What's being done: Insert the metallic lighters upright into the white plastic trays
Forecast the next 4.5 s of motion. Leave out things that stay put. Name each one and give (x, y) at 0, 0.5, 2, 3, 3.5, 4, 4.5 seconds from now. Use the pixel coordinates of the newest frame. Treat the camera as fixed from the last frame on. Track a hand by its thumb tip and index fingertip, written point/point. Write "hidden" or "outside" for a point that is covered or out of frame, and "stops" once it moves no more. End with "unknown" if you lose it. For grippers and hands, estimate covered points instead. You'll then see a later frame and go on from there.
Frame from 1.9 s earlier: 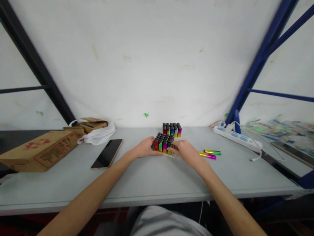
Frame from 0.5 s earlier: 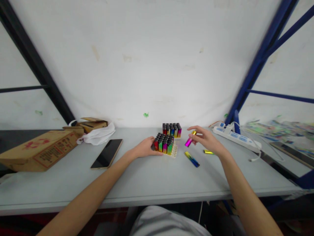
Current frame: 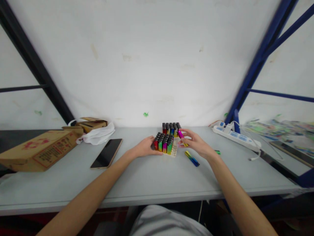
magenta and gold metallic lighter: (183, 138) (182, 139) (182, 138) (184, 140) (184, 137) (177, 142) (176, 141)
right hand: (180, 138)/(178, 132) (177, 138)/(176, 139) (177, 137)/(179, 142) (178, 140)/(183, 146) (179, 136)/(178, 139) (177, 140)/(177, 143) (185, 154)/(184, 149)

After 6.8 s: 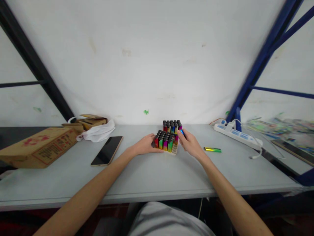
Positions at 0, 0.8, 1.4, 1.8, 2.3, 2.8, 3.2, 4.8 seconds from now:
blue and gold metallic lighter: (183, 132) (184, 137) (183, 138) (184, 134) (179, 143) (176, 140) stops
green and gold metallic lighter: (213, 149) (213, 149) (213, 149) (213, 149) (213, 149) (213, 149) hidden (185, 132)
right hand: (177, 131)/(179, 138) (178, 135)/(182, 143) (178, 137)/(181, 144) (179, 132)/(179, 137) (177, 138)/(180, 143) (177, 142)/(181, 149) (205, 148)/(201, 143) (180, 130)/(182, 138)

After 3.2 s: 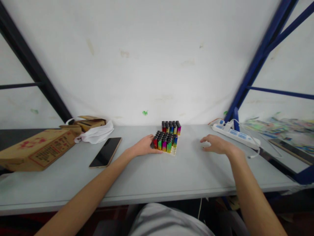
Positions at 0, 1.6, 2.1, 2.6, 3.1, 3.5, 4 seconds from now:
green and gold metallic lighter: hidden (184, 132) (184, 138) (185, 137) (183, 138) (185, 134) (177, 144)
right hand: (204, 148)/(200, 143) (179, 130)/(181, 138) (178, 137)/(182, 143) (177, 134)/(183, 142) (178, 139)/(182, 144) (179, 133)/(180, 137) (176, 139)/(181, 146)

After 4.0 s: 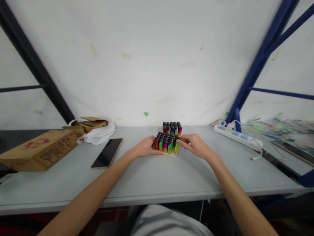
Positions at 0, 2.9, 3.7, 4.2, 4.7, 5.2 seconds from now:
partly filled white tray of lighters: (166, 144) (172, 141) stops
right hand: (177, 140)/(182, 147) (183, 121)/(174, 125) unknown

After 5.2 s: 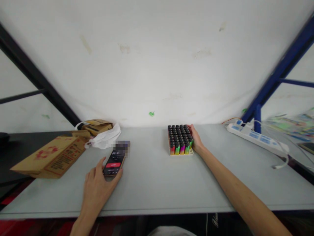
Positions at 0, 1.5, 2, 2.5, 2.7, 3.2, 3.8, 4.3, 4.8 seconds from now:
left hand: (119, 168)/(105, 157) (150, 162)/(141, 149) (178, 154)/(169, 129) (179, 154)/(175, 134) (179, 154)/(175, 133) (178, 153)/(174, 134) (183, 153)/(171, 129) (182, 152)/(168, 128) (182, 153)/(174, 131)

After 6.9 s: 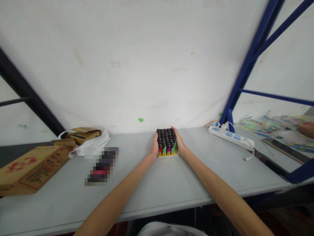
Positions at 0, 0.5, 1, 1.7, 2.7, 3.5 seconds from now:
green and gold metallic lighter: (177, 146) (177, 146) (176, 146) (162, 138) hidden hidden
partly filled white tray of lighters: (168, 147) (168, 148) (167, 148) (154, 139) (152, 136) (152, 136)
full white tray of lighters: (166, 134) (166, 134) (166, 135) (187, 140) (178, 146) (179, 145)

